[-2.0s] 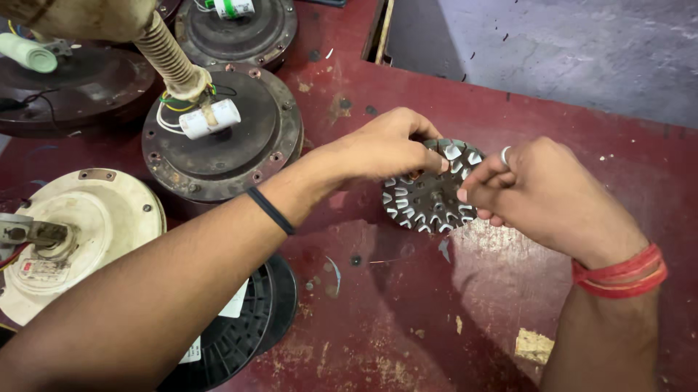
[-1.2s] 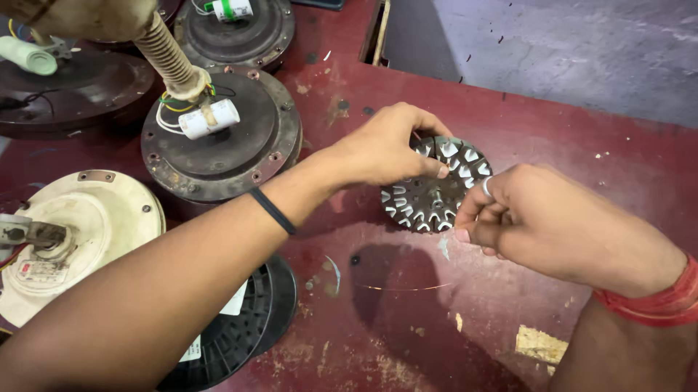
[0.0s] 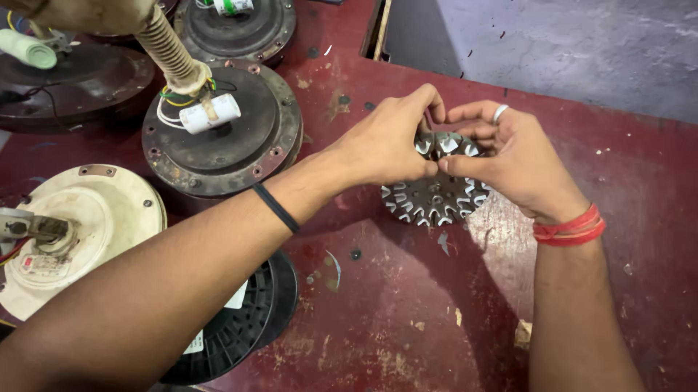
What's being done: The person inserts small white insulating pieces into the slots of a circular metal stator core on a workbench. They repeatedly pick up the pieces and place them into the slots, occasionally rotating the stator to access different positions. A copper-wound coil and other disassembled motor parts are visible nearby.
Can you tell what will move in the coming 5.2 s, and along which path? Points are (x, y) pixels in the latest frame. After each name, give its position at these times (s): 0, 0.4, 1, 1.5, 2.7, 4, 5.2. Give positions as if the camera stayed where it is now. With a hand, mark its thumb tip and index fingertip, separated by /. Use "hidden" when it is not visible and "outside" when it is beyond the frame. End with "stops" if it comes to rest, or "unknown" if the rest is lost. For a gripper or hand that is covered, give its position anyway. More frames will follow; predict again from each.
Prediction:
round metal stator core with white slot insulators: (435, 180) (435, 179) (437, 176) (438, 174) (447, 169) (459, 122) (477, 134)
thin copper wire strand: (440, 163) (437, 163) (440, 160) (441, 162) (443, 160) (466, 120) (500, 132)
left hand: (437, 169)/(433, 118) (436, 170)/(433, 119) (433, 169)/(424, 147) (434, 168)/(422, 143) (439, 166)/(428, 138) (454, 113)/(438, 90) (481, 116)/(494, 93)
right hand: (448, 164)/(444, 118) (446, 164)/(459, 121) (451, 161)/(460, 124) (453, 158)/(448, 145) (450, 152)/(450, 139) (476, 116)/(495, 114) (511, 124)/(515, 113)

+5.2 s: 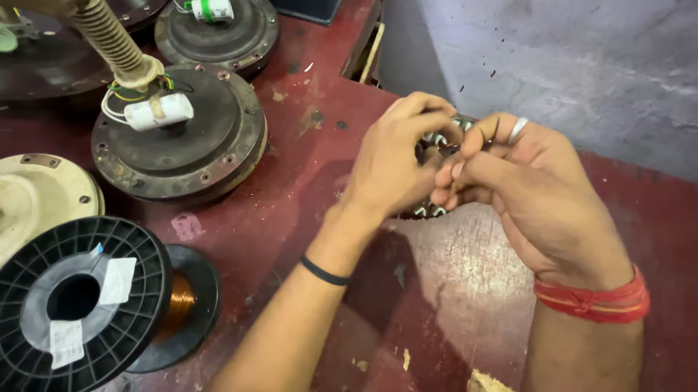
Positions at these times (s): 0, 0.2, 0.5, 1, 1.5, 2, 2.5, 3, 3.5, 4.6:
thin copper wire strand: (452, 170) (455, 180) (454, 235) (471, 225) (512, 103) (493, 115) (471, 160) (446, 158) (438, 161) (437, 165)
left hand: (439, 152)/(453, 130) (428, 155)/(454, 130) (399, 172)/(435, 161) (415, 180)/(453, 158) (444, 174)/(445, 161) (414, 172)/(454, 130) (409, 150)/(433, 115) (413, 152)/(438, 102) (426, 158)/(447, 92) (422, 123)/(427, 116)
right hand: (463, 163)/(467, 152) (473, 179)/(463, 164) (457, 227)/(492, 235) (482, 237)/(497, 235) (522, 103)/(530, 105) (505, 108)/(511, 117) (477, 161)/(488, 126) (446, 162)/(458, 126) (442, 167)/(451, 140) (449, 166)/(452, 159)

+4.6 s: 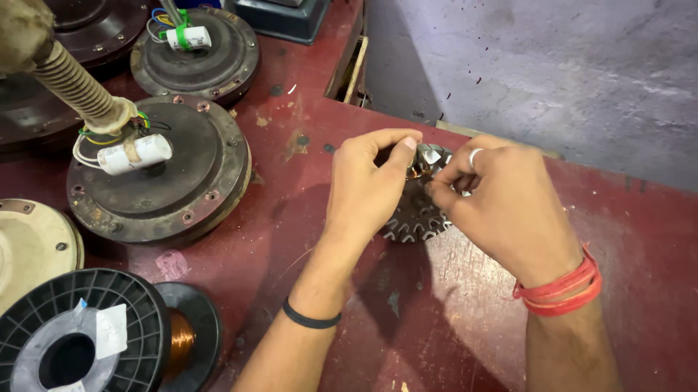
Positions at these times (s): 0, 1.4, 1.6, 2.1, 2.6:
thin copper wire strand: (426, 185) (464, 170) (457, 192) (461, 190) (449, 250)
left hand: (408, 142)/(413, 134) (422, 180)/(416, 143) (427, 179)/(426, 152) (426, 186)/(424, 158) (412, 168)/(424, 164)
right hand: (439, 186)/(442, 179) (484, 162)/(478, 161) (477, 185)/(477, 196) (476, 185)/(486, 197) (460, 250)/(489, 265)

